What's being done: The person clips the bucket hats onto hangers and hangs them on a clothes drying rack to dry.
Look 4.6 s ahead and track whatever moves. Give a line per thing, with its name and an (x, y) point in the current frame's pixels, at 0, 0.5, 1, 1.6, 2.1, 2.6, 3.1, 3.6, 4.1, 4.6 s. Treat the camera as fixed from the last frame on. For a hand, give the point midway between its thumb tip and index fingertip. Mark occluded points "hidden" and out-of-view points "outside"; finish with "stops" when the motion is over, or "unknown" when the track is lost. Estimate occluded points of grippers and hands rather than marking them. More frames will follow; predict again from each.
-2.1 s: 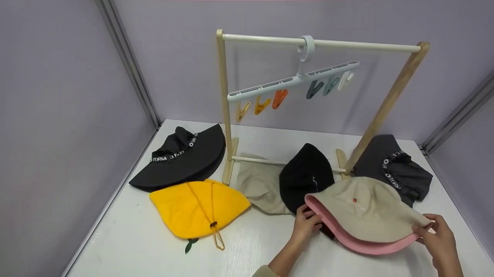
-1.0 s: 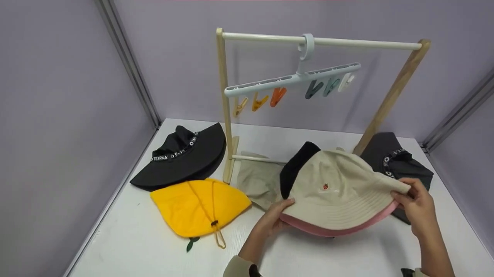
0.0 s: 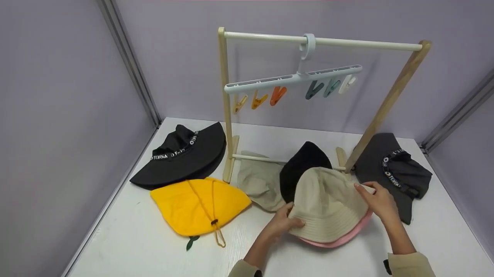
beige bucket hat with pink lining: (329, 207) (329, 193) (332, 177) (328, 194) (332, 193) (330, 184) (319, 188) (320, 194) (325, 195) hidden
left hand: (303, 214) (298, 209) (296, 155) (309, 156) (305, 158) (298, 157) (309, 156) (329, 161) (324, 165) unknown
right hand: (360, 184) (367, 169) (377, 154) (364, 161) (374, 156) (381, 155) (364, 161) (337, 162) (330, 148) unknown

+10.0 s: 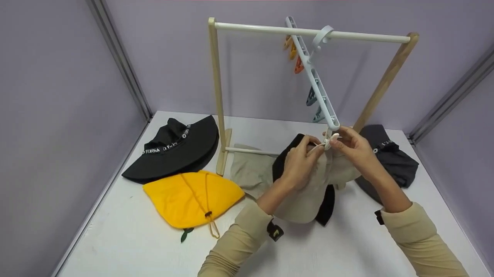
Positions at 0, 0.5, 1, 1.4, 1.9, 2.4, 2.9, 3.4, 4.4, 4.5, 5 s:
beige bucket hat with pink lining: (315, 181) (317, 184) (323, 179) (319, 175) (318, 171) (318, 171) (333, 166) (350, 152) (342, 151) stops
black bucket hat with small chain: (284, 160) (284, 160) (284, 160) (284, 160) (284, 160) (284, 160) (284, 160) (284, 160) (309, 177) (308, 176) (309, 171)
left hand: (322, 145) (314, 165) (313, 176) (314, 193) (322, 198) (321, 209) (322, 211) (293, 202) (290, 201) (290, 199) (303, 191)
right hand: (330, 135) (328, 145) (320, 166) (311, 178) (313, 176) (316, 196) (349, 189) (371, 175) (328, 181) (313, 188) (313, 194)

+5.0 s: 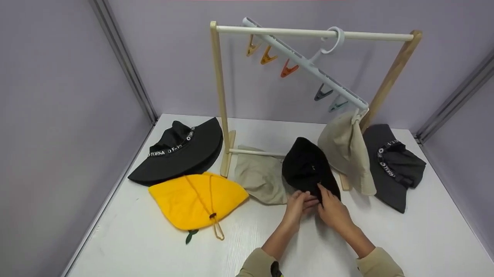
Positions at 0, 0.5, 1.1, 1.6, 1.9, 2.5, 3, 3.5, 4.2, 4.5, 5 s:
black bucket hat with small chain: (309, 171) (308, 171) (310, 176) (311, 171) (313, 165) (312, 173) (311, 174) (309, 175) (309, 178) (306, 178) (306, 181)
left hand: (307, 193) (299, 179) (293, 172) (302, 162) (310, 156) (315, 163) stops
right hand: (318, 195) (320, 193) (316, 198) (312, 190) (317, 182) (319, 178) (340, 131) (342, 111) (347, 110) stops

